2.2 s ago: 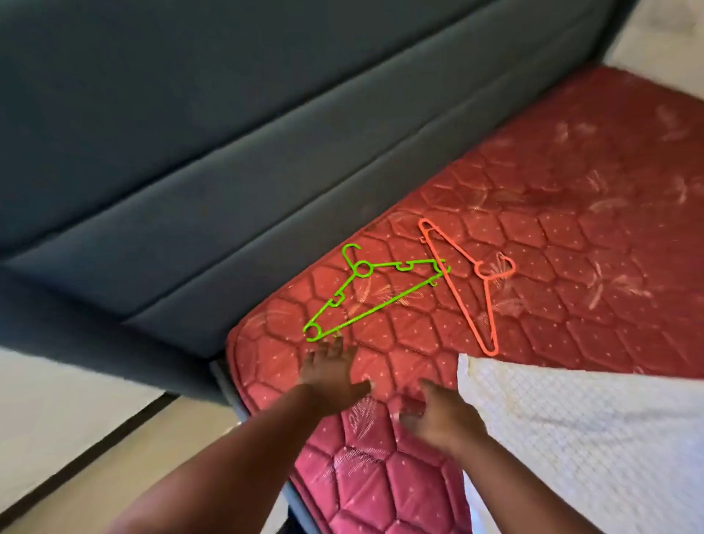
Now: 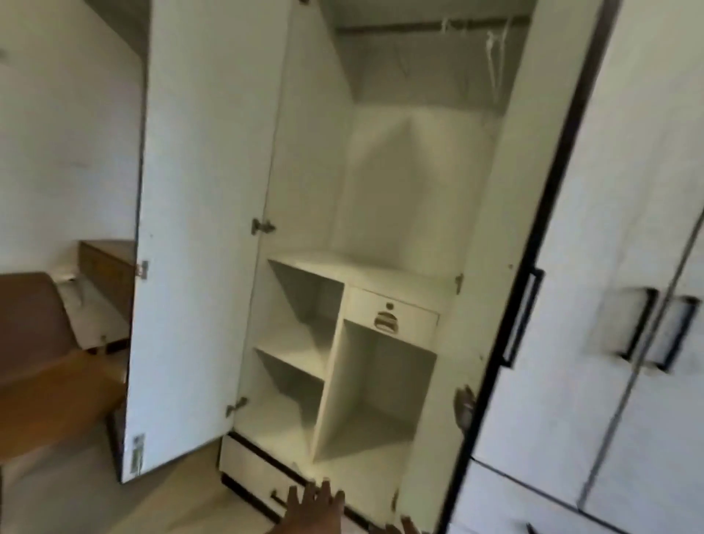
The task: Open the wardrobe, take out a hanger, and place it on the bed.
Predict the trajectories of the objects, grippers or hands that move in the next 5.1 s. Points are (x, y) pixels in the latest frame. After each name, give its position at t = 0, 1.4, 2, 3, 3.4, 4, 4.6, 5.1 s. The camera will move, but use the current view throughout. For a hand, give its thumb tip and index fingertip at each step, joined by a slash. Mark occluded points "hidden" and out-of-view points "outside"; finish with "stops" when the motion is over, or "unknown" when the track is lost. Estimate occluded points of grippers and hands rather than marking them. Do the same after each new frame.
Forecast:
thin wire hanger: (401, 53) (401, 53) (401, 53) (394, 56) (402, 51) (397, 58) (400, 60) (377, 90)
white plastic hanger with plain ends: (453, 50) (453, 50) (453, 50) (459, 71) (465, 71) (464, 69) (455, 62) (438, 102)
left hand: (359, 516)/(341, 479) (379, 110)/(375, 73) (384, 71)/(378, 37) (380, 60)/(374, 35) (372, 41)/(366, 12) (385, 61)/(380, 65) (386, 58)/(385, 52) (357, 96)/(355, 92)
right hand: (372, 521)/(384, 490) (392, 130)/(406, 98) (424, 83)/(435, 47) (454, 68)/(459, 65) (456, 68)/(462, 62) (454, 69)/(462, 61) (447, 58)/(453, 55) (443, 100)/(450, 99)

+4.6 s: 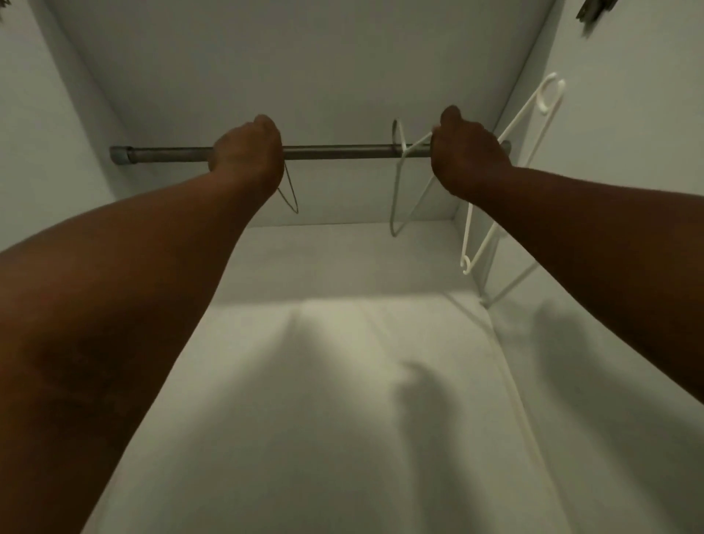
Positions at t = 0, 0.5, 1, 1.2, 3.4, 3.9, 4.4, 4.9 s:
thin wire hanger: (285, 185) (235, 229) outside hidden hidden hidden hidden hidden
white plastic hanger with plain ends: (416, 176) (409, 247) outside hidden hidden hidden hidden hidden
left hand: (264, 144)/(258, 135) (166, 204)/(161, 200) outside unknown
right hand: (440, 127)/(444, 131) (482, 200)/(484, 208) outside unknown

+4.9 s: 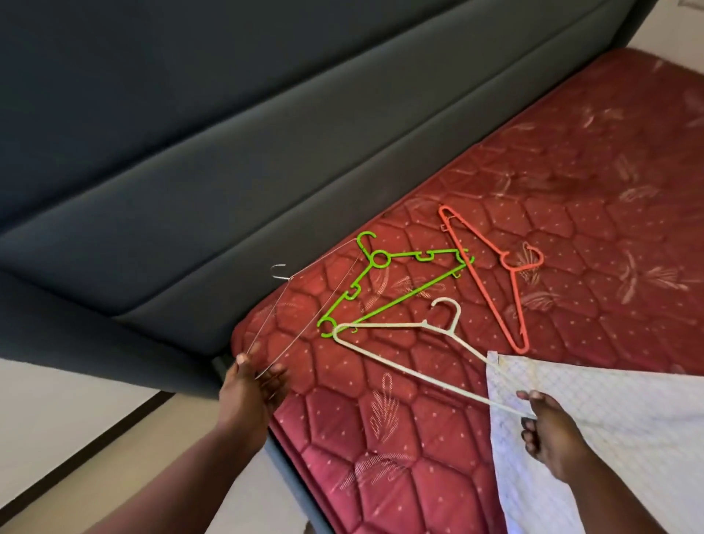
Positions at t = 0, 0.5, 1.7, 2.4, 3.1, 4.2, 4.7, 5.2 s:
thin wire hanger: (301, 303) (352, 285) (407, 281) (407, 281) hidden hidden hidden hidden
left hand: (245, 351)/(263, 341) (294, 329)/(308, 326) (299, 499)/(285, 476) outside unknown
right hand: (535, 395)/(518, 399) (461, 428)/(482, 390) (438, 469)/(448, 419) outside unknown

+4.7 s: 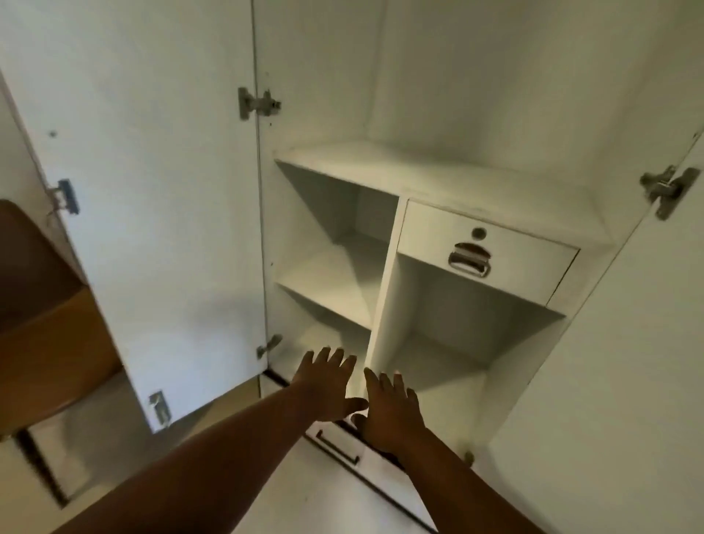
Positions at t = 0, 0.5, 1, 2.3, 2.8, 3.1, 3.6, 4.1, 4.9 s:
white plastic hanger with looped ends: hidden outside outside outside outside outside outside outside (572, 298)
left hand: (368, 398)/(354, 347) (438, 134)/(436, 98) outside outside outside outside outside outside (480, 261)/(558, 219)
right hand: (353, 409)/(369, 363) (431, 142)/(443, 89) outside outside outside outside outside outside (571, 377)/(643, 391)

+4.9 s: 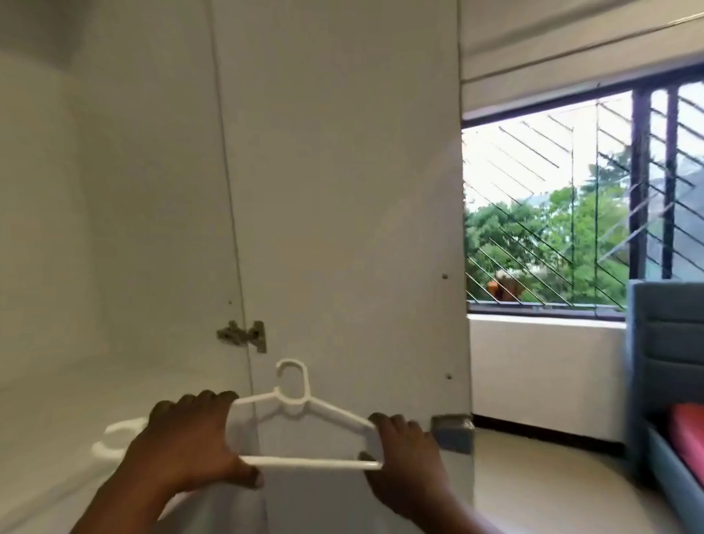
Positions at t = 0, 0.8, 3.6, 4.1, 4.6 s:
white plastic hanger with looped ends: (288, 432) (669, 506) outside outside outside
left hand: (269, 480)/(247, 396) (700, 533)/(619, 491) outside outside outside
right hand: (359, 467)/(371, 434) outside outside outside outside

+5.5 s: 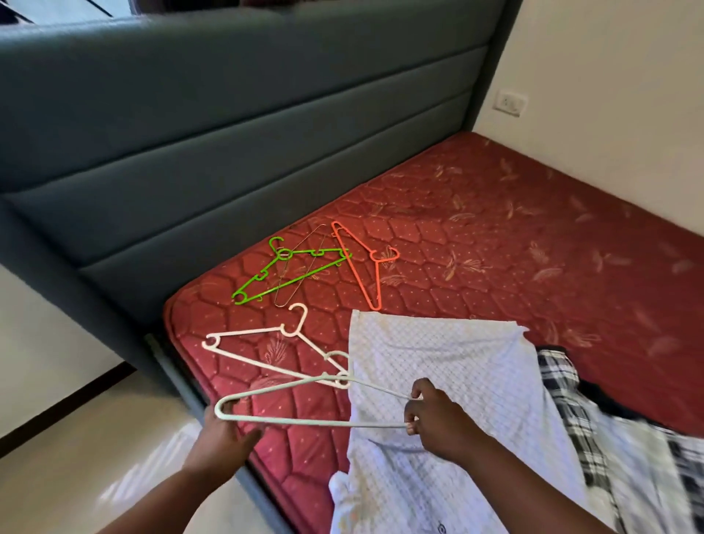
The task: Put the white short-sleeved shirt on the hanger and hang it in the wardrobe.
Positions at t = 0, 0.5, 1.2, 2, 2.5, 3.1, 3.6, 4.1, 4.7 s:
white plastic hanger with plain ends: (330, 401) (305, 511) outside outside outside outside hidden hidden hidden
white short-sleeved shirt: (462, 424) (462, 424) (462, 424) (402, 419) (395, 418) outside outside hidden outside
left hand: (263, 437)/(243, 409) outside outside outside outside unknown
right hand: (422, 426)/(409, 425) outside outside outside outside unknown

